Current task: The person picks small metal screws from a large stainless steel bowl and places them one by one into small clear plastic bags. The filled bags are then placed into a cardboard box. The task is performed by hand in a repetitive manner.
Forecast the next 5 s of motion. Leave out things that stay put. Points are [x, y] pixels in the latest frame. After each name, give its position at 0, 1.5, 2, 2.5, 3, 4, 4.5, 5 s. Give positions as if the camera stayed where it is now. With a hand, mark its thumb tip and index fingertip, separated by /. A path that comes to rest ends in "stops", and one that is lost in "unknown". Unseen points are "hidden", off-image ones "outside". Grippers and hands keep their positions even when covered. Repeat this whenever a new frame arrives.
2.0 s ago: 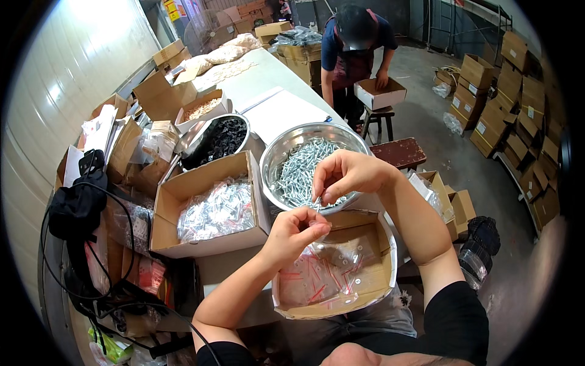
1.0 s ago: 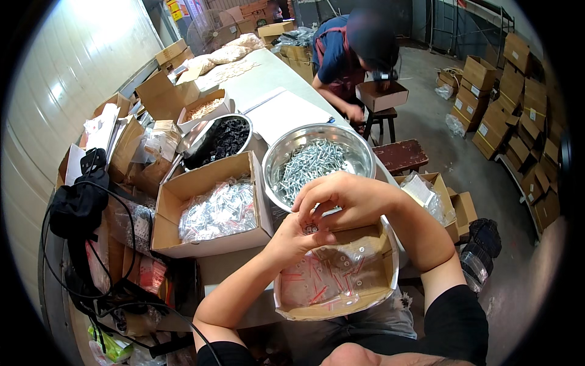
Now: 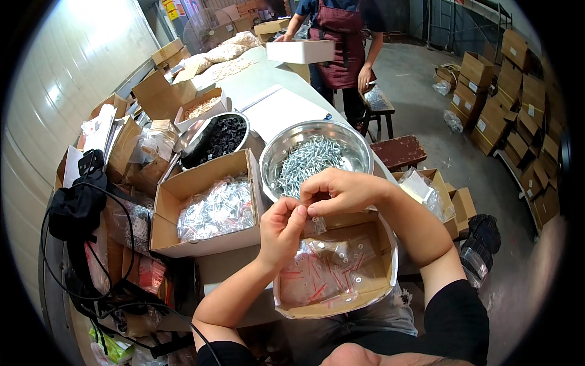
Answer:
bunch of small silver screws: hidden [320, 179] [322, 181] [320, 188] [311, 194] [315, 190] [320, 194] [314, 183]
left hand: [302, 206]/[305, 212] [332, 241]/[328, 231] [334, 245]/[332, 243] [334, 247]/[336, 241] [339, 247]/[334, 244] [333, 232]/[337, 223] [332, 238]/[325, 237] [330, 232]/[337, 220]
right hand: [311, 214]/[314, 209] [325, 181]/[320, 182] [323, 181]/[318, 180] [328, 189]/[324, 189] [318, 198]/[310, 193] [322, 194]/[317, 192] [326, 196]/[322, 195] [316, 186]/[314, 184]

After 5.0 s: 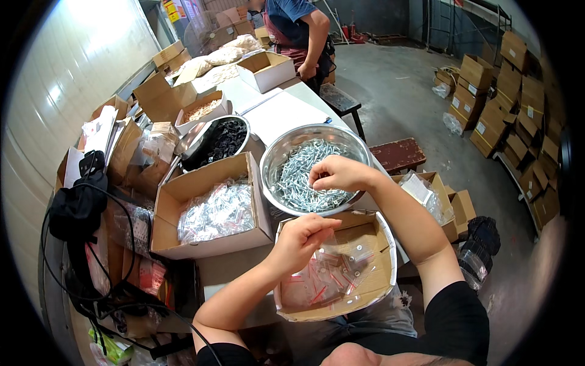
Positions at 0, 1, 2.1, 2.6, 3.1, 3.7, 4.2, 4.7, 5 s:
small clear zip bag: [329, 240] [325, 238] [324, 239] [313, 243] [305, 233] [308, 235] [305, 208] [309, 210] [307, 217]
bunch of small silver screws: [314, 186] [318, 225] [311, 231] [308, 235] [305, 238] [309, 242] [306, 214] [311, 213] [309, 221]
left hand: [330, 234]/[337, 222] [340, 247]/[337, 239] [341, 245]/[339, 225] [303, 228]/[333, 213] [285, 199]/[322, 215] [304, 215]/[323, 204] [283, 202]/[288, 187] [299, 204]/[300, 203] [299, 209]/[300, 212]
right hand: [316, 189]/[314, 187] [322, 229]/[319, 228] [317, 232]/[308, 221] [305, 222]/[301, 215] [308, 220]/[311, 215] [306, 223]/[301, 224] [306, 203]/[309, 199] [307, 207]/[309, 198] [308, 213]/[310, 204]

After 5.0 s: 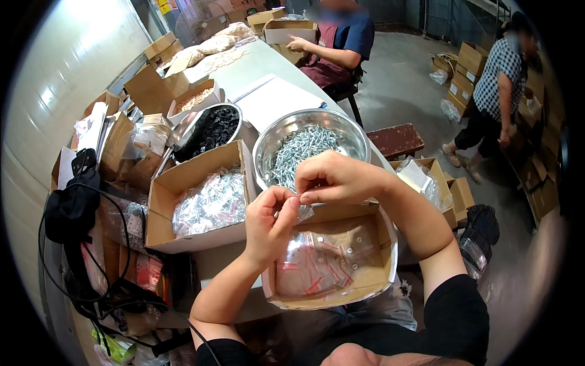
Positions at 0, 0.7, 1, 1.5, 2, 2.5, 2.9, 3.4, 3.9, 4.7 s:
small clear zip bag: [303, 207] [287, 205] [261, 207] hidden hidden hidden hidden hidden hidden hidden
small clear zip bag: hidden hidden hidden hidden [339, 242] [341, 243] [340, 244] [326, 230] [311, 219] [317, 210]
bunch of small silver screws: [304, 211] [289, 208] hidden hidden hidden hidden hidden hidden hidden hidden
bunch of small silver screws: hidden hidden hidden hidden [316, 166] [322, 167] [318, 178] [310, 170] [316, 211] [317, 183]
left hand: [293, 198]/[295, 202] [275, 193]/[273, 198] [277, 206]/[275, 190] [331, 272]/[340, 260] [334, 237]/[337, 231] [339, 240]/[324, 238] [340, 236]/[339, 233] [326, 213]/[327, 219] [302, 196]/[302, 204] [306, 200]/[310, 200]
right hand: [303, 203]/[305, 193] [292, 199]/[299, 191] [306, 183]/[309, 167] [323, 199]/[320, 190] [316, 164]/[316, 165] [327, 169]/[325, 168] [328, 179]/[318, 178] [313, 171]/[310, 166] [321, 220]/[319, 213] [319, 184]/[314, 181]

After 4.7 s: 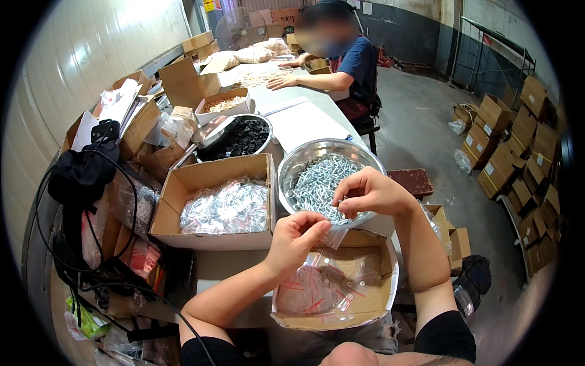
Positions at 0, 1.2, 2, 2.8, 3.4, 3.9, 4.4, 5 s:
small clear zip bag: [333, 234] [325, 245] [323, 247] [319, 252] [325, 232] [262, 183] hidden hidden
small clear zip bag: hidden hidden hidden hidden hidden hidden [346, 291] [355, 276]
bunch of small silver screws: [339, 210] [324, 237] [319, 241] [324, 237] [327, 234] [265, 185] hidden hidden
left hand: [325, 223]/[328, 224] [343, 255]/[340, 241] [342, 252]/[345, 237] [316, 224]/[337, 231] [320, 217]/[321, 223] [250, 185]/[248, 189] [333, 308]/[343, 303] [343, 271]/[347, 265]
right hand: [341, 210]/[336, 207] [332, 236]/[323, 232] [332, 245]/[326, 241] [328, 239]/[323, 230] [329, 223]/[331, 217] [335, 204]/[339, 203] [324, 224]/[329, 220] [330, 198]/[330, 196]

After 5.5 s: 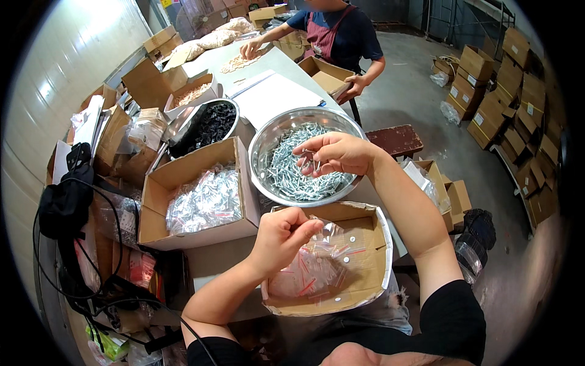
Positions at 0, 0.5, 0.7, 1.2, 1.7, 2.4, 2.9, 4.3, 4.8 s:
small clear zip bag: [327, 234] [318, 240] [309, 235] [304, 221] [302, 228] [301, 228] [296, 223] [304, 207] [294, 204]
bunch of small silver screws: [309, 161] [319, 155] [315, 152] [312, 181] [297, 222] [296, 223] hidden [307, 212] [296, 206]
left hand: [318, 226]/[310, 231] [318, 226]/[318, 227] [319, 220]/[318, 220] [325, 226]/[316, 220] [328, 228]/[327, 209] [323, 223]/[323, 202] [321, 220]/[321, 203] [290, 196]/[293, 194] [270, 197]/[272, 201]
right hand: [313, 158]/[296, 153] [312, 147]/[302, 145] [312, 142]/[301, 139] [307, 172]/[300, 177] [307, 211]/[293, 216] [312, 220]/[289, 224] [305, 210]/[295, 204] [306, 199]/[311, 191] [306, 200]/[308, 196]

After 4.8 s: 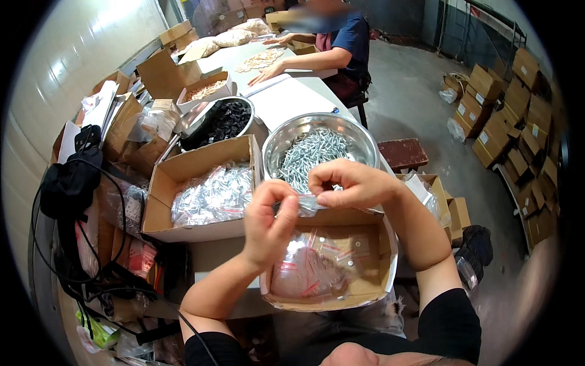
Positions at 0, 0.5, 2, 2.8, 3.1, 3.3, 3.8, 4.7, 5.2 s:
small clear zip bag: hidden hidden [333, 233] [336, 238] [327, 232] [326, 238] [325, 234] [313, 229] [309, 224]
bunch of small silver screws: hidden hidden [318, 174] [326, 193] [326, 198] [326, 199] [327, 205] [316, 173] [312, 203]
left hand: [286, 195]/[286, 199] [330, 273]/[345, 259] [328, 226]/[331, 222] [328, 229]/[322, 231] [326, 220]/[326, 217] [328, 228]/[329, 226] [330, 232]/[323, 235] [335, 234]/[317, 235] [332, 233]/[318, 229]
right hand: [320, 201]/[322, 197] [319, 202]/[314, 187] [327, 177]/[316, 175] [332, 195]/[325, 193] [331, 198]/[325, 198] [329, 199]/[322, 200] [332, 205]/[323, 202] [320, 173]/[316, 169] [319, 197]/[312, 190]

